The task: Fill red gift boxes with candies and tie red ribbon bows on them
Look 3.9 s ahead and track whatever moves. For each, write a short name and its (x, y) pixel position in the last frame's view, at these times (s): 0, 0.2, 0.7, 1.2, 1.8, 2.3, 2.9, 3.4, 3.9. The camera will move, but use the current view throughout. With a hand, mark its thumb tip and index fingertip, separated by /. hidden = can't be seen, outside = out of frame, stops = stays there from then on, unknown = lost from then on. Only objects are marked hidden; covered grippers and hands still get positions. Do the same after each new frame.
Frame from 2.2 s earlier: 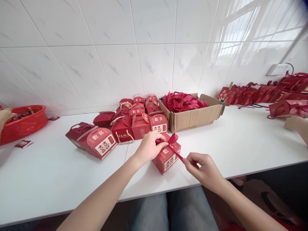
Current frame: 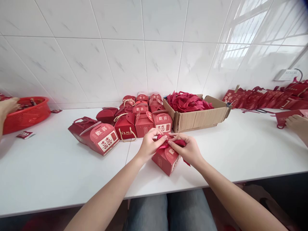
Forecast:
left hand: (167, 136)/(160, 141) (166, 135)/(160, 140) (167, 135)/(159, 140) (166, 133)/(161, 138) (168, 153)/(158, 145) (162, 156)/(159, 161) (162, 156)/(158, 161) (158, 150)/(154, 161) (165, 159)/(156, 152)
right hand: (169, 142)/(170, 144) (169, 142)/(171, 145) (167, 140)/(170, 144) (167, 140)/(170, 144) (180, 135)/(181, 142) (159, 138)/(162, 138) (166, 131)/(173, 135) (166, 133)/(169, 138) (164, 133)/(168, 139)

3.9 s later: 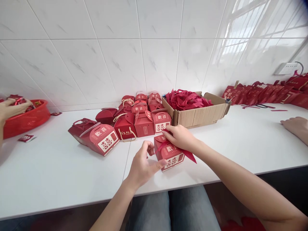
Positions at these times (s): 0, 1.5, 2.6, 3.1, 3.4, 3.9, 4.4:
red gift box with ribbon bow: (169, 153) (172, 152) (232, 134) (273, 116) (273, 116) hidden hidden
red double-happiness gift box: (103, 139) (103, 139) (103, 139) (103, 139) (103, 139) (96, 159) (160, 148)
left hand: (165, 157)/(155, 151) (176, 140)/(173, 142) (145, 167)/(145, 158) (136, 160)/(129, 149) (100, 142)/(70, 139) (93, 159)/(81, 148) (158, 161)/(148, 143)
right hand: (163, 132)/(168, 138) (183, 157)/(188, 168) (223, 141)/(240, 136) (235, 138)/(249, 140) (235, 138)/(248, 140) (234, 139)/(245, 141) (219, 139)/(218, 134)

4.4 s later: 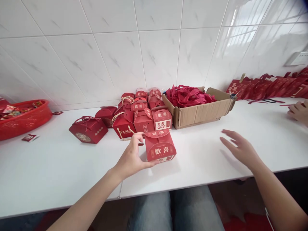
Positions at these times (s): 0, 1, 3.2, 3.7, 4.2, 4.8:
red double-happiness gift box: (160, 147) (165, 139) (163, 147) (159, 143) (159, 139) (156, 134)
red candy packet: hidden hidden (160, 142) (158, 149) (152, 121) (177, 72)
left hand: (158, 160)/(147, 142) (166, 144)/(161, 126) (153, 163)/(162, 126) (151, 158)/(159, 123) (151, 156)/(156, 123) (151, 140)/(150, 118)
right hand: (223, 137)/(222, 131) (170, 140)/(154, 129) (180, 149)/(173, 150) (175, 153)/(175, 158) (180, 112)/(168, 116) (187, 82)/(187, 82)

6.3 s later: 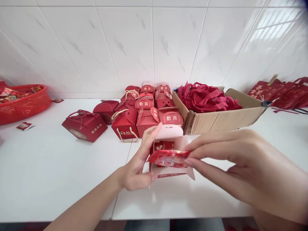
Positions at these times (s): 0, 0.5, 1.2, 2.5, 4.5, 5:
red double-happiness gift box: (169, 156) (168, 162) (167, 158) (166, 148) (169, 149) (169, 149)
red candy packet: (169, 158) (166, 146) (162, 157) hidden hidden hidden
left hand: (160, 177)/(162, 128) (158, 177)/(155, 127) (155, 174)/(161, 140) (165, 156)/(165, 128) outside unknown
right hand: (191, 163)/(181, 169) (182, 154)/(179, 164) (180, 164)/(164, 138) (172, 131)/(165, 118) unknown

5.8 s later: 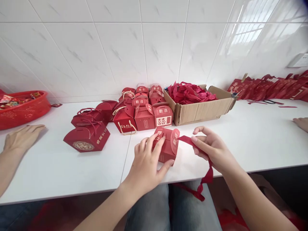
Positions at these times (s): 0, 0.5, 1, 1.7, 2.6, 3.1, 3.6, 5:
long red ribbon: (209, 172) (205, 170) (206, 168) (203, 166) (200, 167) (184, 155) (176, 146) (175, 154)
left hand: (171, 160)/(166, 139) (166, 147)/(169, 137) (167, 143)/(172, 136) (166, 141)/(172, 136) (166, 136)/(169, 137) (160, 118)/(162, 124) (154, 139)/(149, 133) (144, 134)/(135, 130)
right hand: (193, 136)/(195, 136) (185, 135)/(188, 135) (189, 132)/(191, 133) (185, 133)/(188, 133) (178, 135)/(180, 133) (170, 126)/(168, 129) (168, 117)/(170, 123) (160, 133)/(162, 139)

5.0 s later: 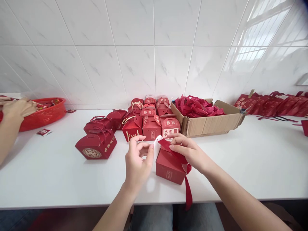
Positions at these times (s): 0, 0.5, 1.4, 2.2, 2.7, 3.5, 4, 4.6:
red double-happiness gift box: (171, 163) (172, 163) (173, 163) (173, 163) (173, 163) (173, 163) (176, 164) (179, 167)
long red ribbon: (185, 169) (186, 169) (187, 154) (177, 151) (175, 150) (180, 151) (184, 149) (186, 146)
left hand: (154, 145)/(146, 140) (156, 146)/(150, 141) (143, 106)/(143, 110) (129, 87)/(124, 86) (142, 65)/(137, 69) (156, 58)/(154, 69) (168, 68)/(164, 80) (197, 61)/(190, 78)
right hand: (170, 145)/(172, 152) (167, 146)/(168, 154) (192, 208)/(181, 219) (212, 141)/(202, 140) (195, 129)/(188, 140) (205, 98)/(190, 114) (206, 89)/(190, 107) (174, 107)/(180, 114)

